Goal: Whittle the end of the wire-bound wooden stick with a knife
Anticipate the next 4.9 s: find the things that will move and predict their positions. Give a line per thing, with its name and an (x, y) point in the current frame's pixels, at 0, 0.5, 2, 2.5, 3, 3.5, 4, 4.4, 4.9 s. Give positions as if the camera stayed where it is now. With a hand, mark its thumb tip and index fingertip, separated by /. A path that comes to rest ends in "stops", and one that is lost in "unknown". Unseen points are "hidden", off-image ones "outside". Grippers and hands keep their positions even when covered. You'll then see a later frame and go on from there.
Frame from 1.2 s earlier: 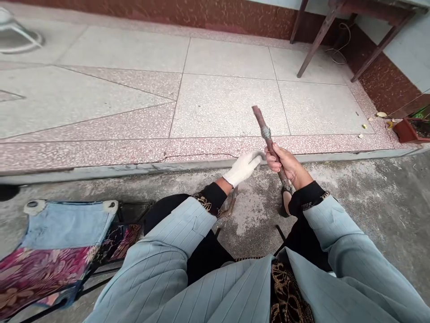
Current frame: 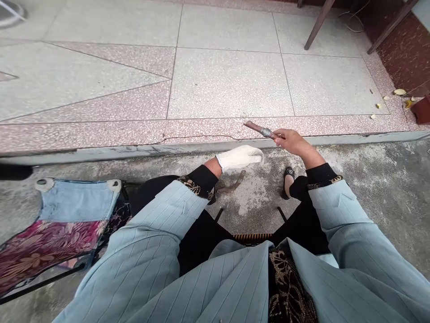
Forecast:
wire-bound wooden stick: (273, 135) (277, 143) (282, 164) (279, 124) (281, 115) (279, 119) (270, 123) (263, 123) (260, 125)
bent wooden twig: (233, 187) (230, 186) (242, 182) (242, 185) (243, 185) (241, 181) (242, 184) (243, 187) (241, 183)
left hand: (263, 159)/(260, 165) (261, 151)/(262, 157) (260, 158)/(260, 163) (262, 159)/(271, 148) (261, 148)/(263, 148) (254, 145)/(255, 147) (251, 133)/(246, 141) (255, 136)/(251, 141) (253, 136)/(250, 139)
right hand: (276, 140)/(272, 139) (280, 151)/(275, 152) (286, 165)/(284, 166) (287, 136)/(274, 136) (288, 128)/(277, 126) (280, 124)/(275, 122) (265, 136)/(266, 127) (254, 139)/(259, 127) (249, 140)/(255, 129)

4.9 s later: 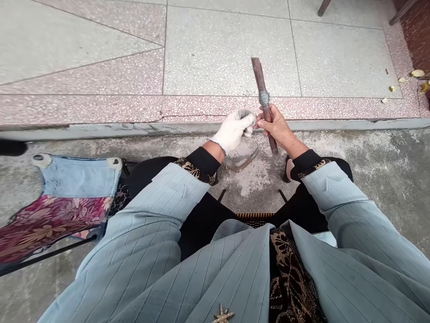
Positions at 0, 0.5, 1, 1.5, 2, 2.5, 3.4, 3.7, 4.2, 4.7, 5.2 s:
wire-bound wooden stick: (265, 104) (264, 105) (271, 104) (273, 102) (267, 110) (270, 109) (264, 108) (267, 105) (270, 103) (265, 105) (257, 111)
left hand: (258, 116)/(253, 119) (256, 116)/(251, 119) (258, 127)/(260, 125) (262, 129)/(257, 129) (259, 129)/(258, 127) (255, 126)/(256, 121) (248, 119)/(248, 114) (247, 118)/(248, 113) (249, 118)/(249, 112) (252, 114)/(251, 111) (259, 122)/(260, 119)
right hand: (253, 120)/(260, 109) (251, 120)/(259, 112) (258, 120)/(265, 112) (261, 114)/(263, 106) (265, 124)/(268, 120) (261, 122)/(266, 118) (253, 124)/(260, 117) (255, 121)/(261, 115) (255, 119)/(260, 111) (259, 117)/(262, 115) (256, 123)/(256, 115)

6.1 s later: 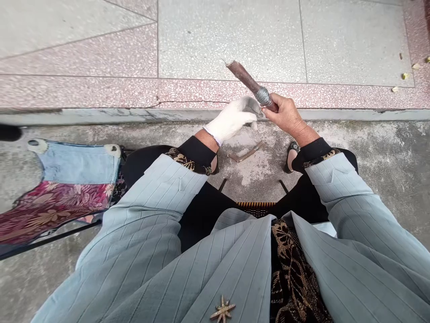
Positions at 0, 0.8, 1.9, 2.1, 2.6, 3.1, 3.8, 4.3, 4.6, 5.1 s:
wire-bound wooden stick: (264, 98) (269, 99) (268, 102) (268, 102) (268, 101) (265, 105) (271, 101) (271, 101) (270, 102) (266, 107)
left hand: (258, 119)/(261, 110) (256, 118)/(258, 116) (262, 117)/(262, 117) (257, 117)/(261, 114) (261, 114)/(263, 108) (262, 116)/(258, 115) (259, 116)/(259, 103) (252, 112)/(257, 111) (256, 109)/(259, 110) (258, 111)/(258, 113)
right hand: (262, 111)/(263, 108) (259, 112)/(263, 110) (255, 115)/(264, 113) (255, 115)/(263, 114) (254, 113)/(263, 112) (254, 116)/(258, 112) (264, 108)/(269, 112) (262, 111)/(266, 112) (260, 112)/(264, 112) (262, 114)/(269, 116)

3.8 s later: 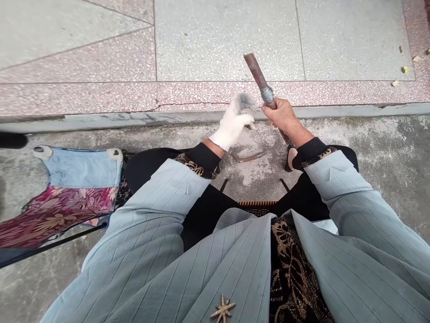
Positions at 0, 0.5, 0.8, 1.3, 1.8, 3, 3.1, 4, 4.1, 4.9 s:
wire-bound wooden stick: (269, 100) (269, 100) (268, 101) (265, 106) (268, 101) (269, 104) (269, 104) (265, 107) (265, 106) (268, 104)
left hand: (257, 115)/(257, 102) (250, 111)/(255, 110) (254, 108)/(257, 110) (257, 110)/(257, 112) (256, 106)/(254, 104) (252, 115)/(257, 114) (251, 116)/(257, 115) (257, 119)/(256, 121) (255, 116)/(255, 119) (251, 105)/(254, 109)
right hand: (262, 107)/(267, 110) (260, 110)/(265, 111) (259, 111)/(262, 111) (260, 114)/(267, 115) (253, 112)/(263, 112) (267, 114)/(271, 114) (266, 114)/(272, 114) (262, 115)/(267, 114) (262, 114)/(266, 114) (253, 112)/(262, 113)

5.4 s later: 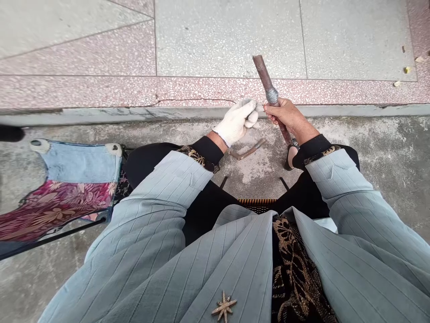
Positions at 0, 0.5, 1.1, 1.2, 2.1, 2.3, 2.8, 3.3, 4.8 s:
wire-bound wooden stick: (273, 100) (283, 87) (307, 83) (308, 85) (312, 77) (312, 78) (334, 66) (305, 70) (288, 121)
left hand: (257, 97)/(258, 107) (270, 117)/(269, 127) (262, 116)/(260, 124) (264, 117)/(261, 126) (264, 122)/(265, 127) (260, 128)/(262, 131) (259, 120)/(263, 127) (266, 102)/(266, 109) (267, 133)/(264, 139)
right hand: (258, 108)/(267, 108) (266, 91)/(273, 95) (293, 90)/(302, 93) (295, 90)/(307, 93) (297, 82)/(304, 86) (295, 85)/(300, 89) (318, 70)/(319, 77) (298, 77)/(294, 83) (280, 126)/(285, 128)

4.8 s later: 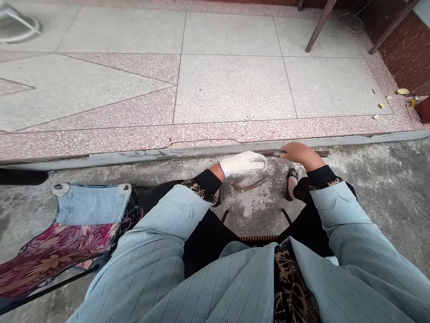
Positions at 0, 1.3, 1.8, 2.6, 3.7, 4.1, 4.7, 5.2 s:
wire-bound wooden stick: (285, 153) (283, 162) (289, 128) hidden (277, 173) (289, 126) (292, 125) (294, 124)
bent wooden twig: (249, 187) (247, 182) (247, 182) (246, 183) (243, 183) (243, 185) (239, 182) (242, 183)
left hand: (266, 167)/(264, 172) (262, 162)/(260, 166) (264, 152)/(263, 158) (265, 162)/(261, 165) (262, 157)/(260, 160) (263, 153)/(263, 160) (260, 158)/(259, 160) (269, 159)/(266, 164)
right hand: (279, 158)/(283, 159) (278, 167)/(284, 166) (289, 128)/(289, 133) unknown

